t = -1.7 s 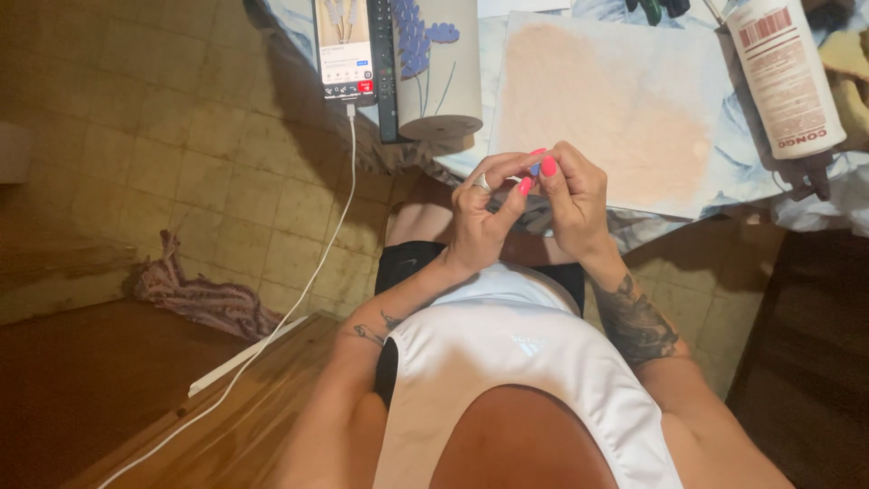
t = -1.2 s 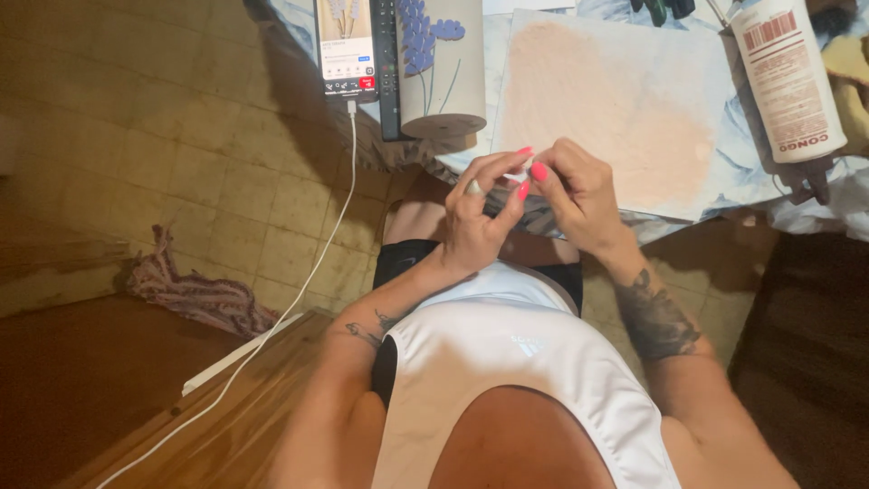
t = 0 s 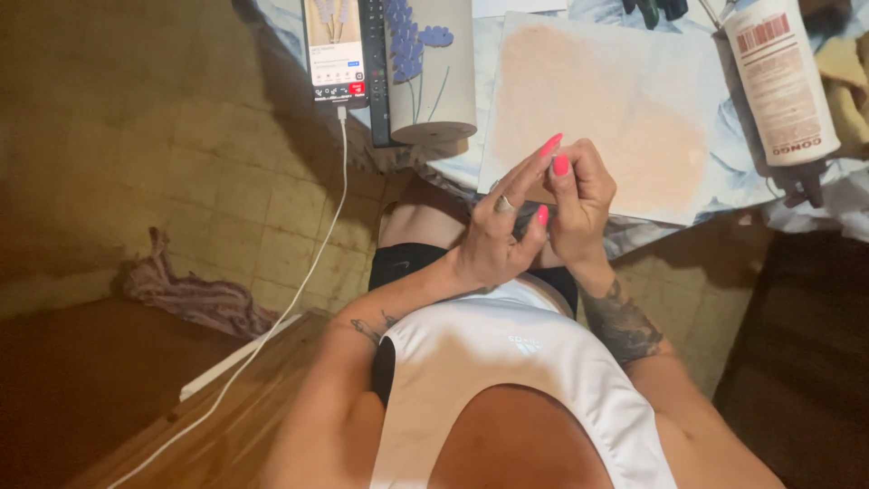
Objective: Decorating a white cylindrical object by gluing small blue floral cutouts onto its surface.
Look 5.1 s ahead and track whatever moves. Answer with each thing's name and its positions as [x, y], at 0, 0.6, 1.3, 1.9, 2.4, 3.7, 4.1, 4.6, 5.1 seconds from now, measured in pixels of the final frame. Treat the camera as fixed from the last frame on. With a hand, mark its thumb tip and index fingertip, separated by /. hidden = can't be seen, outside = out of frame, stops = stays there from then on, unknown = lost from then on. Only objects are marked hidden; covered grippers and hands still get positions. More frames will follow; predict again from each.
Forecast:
small blue petal cutout: hidden [544, 167] [541, 162] [570, 201] [567, 206] [588, 112] [580, 115] [571, 125] [563, 140]
white glue bottle with black nozzle: [781, 84] [781, 84] [781, 84] [781, 84] [781, 84] [857, 2] [830, 2] [836, 2] [832, 36]
left hand: [543, 209]/[551, 152] [534, 180]/[552, 151] [539, 172]/[554, 146] [565, 209]/[571, 194] [564, 197]/[571, 187] [583, 118]/[576, 106] [571, 124]/[571, 111] [562, 128]/[560, 120] [562, 147]/[556, 137]
right hand: [558, 165]/[542, 179] [558, 163]/[538, 191] [552, 160]/[536, 182] [588, 203]/[576, 192] [668, 143]/[694, 113] [795, 76]/outside [787, 68]/outside [776, 71]/outside [758, 104]/[861, 22]

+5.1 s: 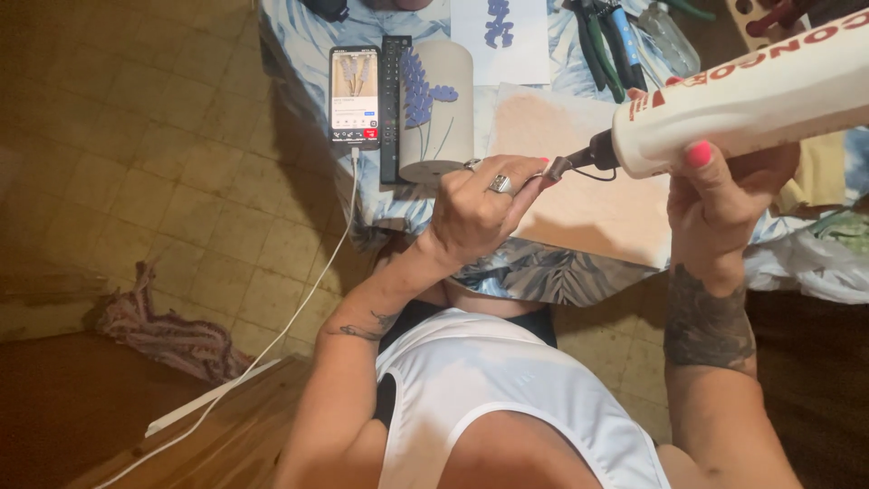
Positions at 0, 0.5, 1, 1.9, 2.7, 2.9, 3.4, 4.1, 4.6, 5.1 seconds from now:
small blue petal cutout: [547, 168] [537, 179] [548, 182] [519, 169] [473, 57] [461, 58] [445, 58] [440, 62] stops
white glue bottle with black nozzle: [744, 101] [729, 86] [696, 138] stops
left hand: [547, 174]/[542, 166] [543, 185]/[528, 175] [549, 194]/[545, 174] [505, 155]/[501, 139] [475, 152]/[466, 129] [469, 146]/[470, 124] [470, 148]/[470, 129] [468, 142]/[469, 129] stops
right hand: [697, 146]/[761, 90] [723, 146]/[762, 117] [598, 190]/[564, 184] [531, 187]/[521, 180] [476, 66]/[476, 56] [458, 69]/[462, 52] [443, 64]/[445, 49] stops

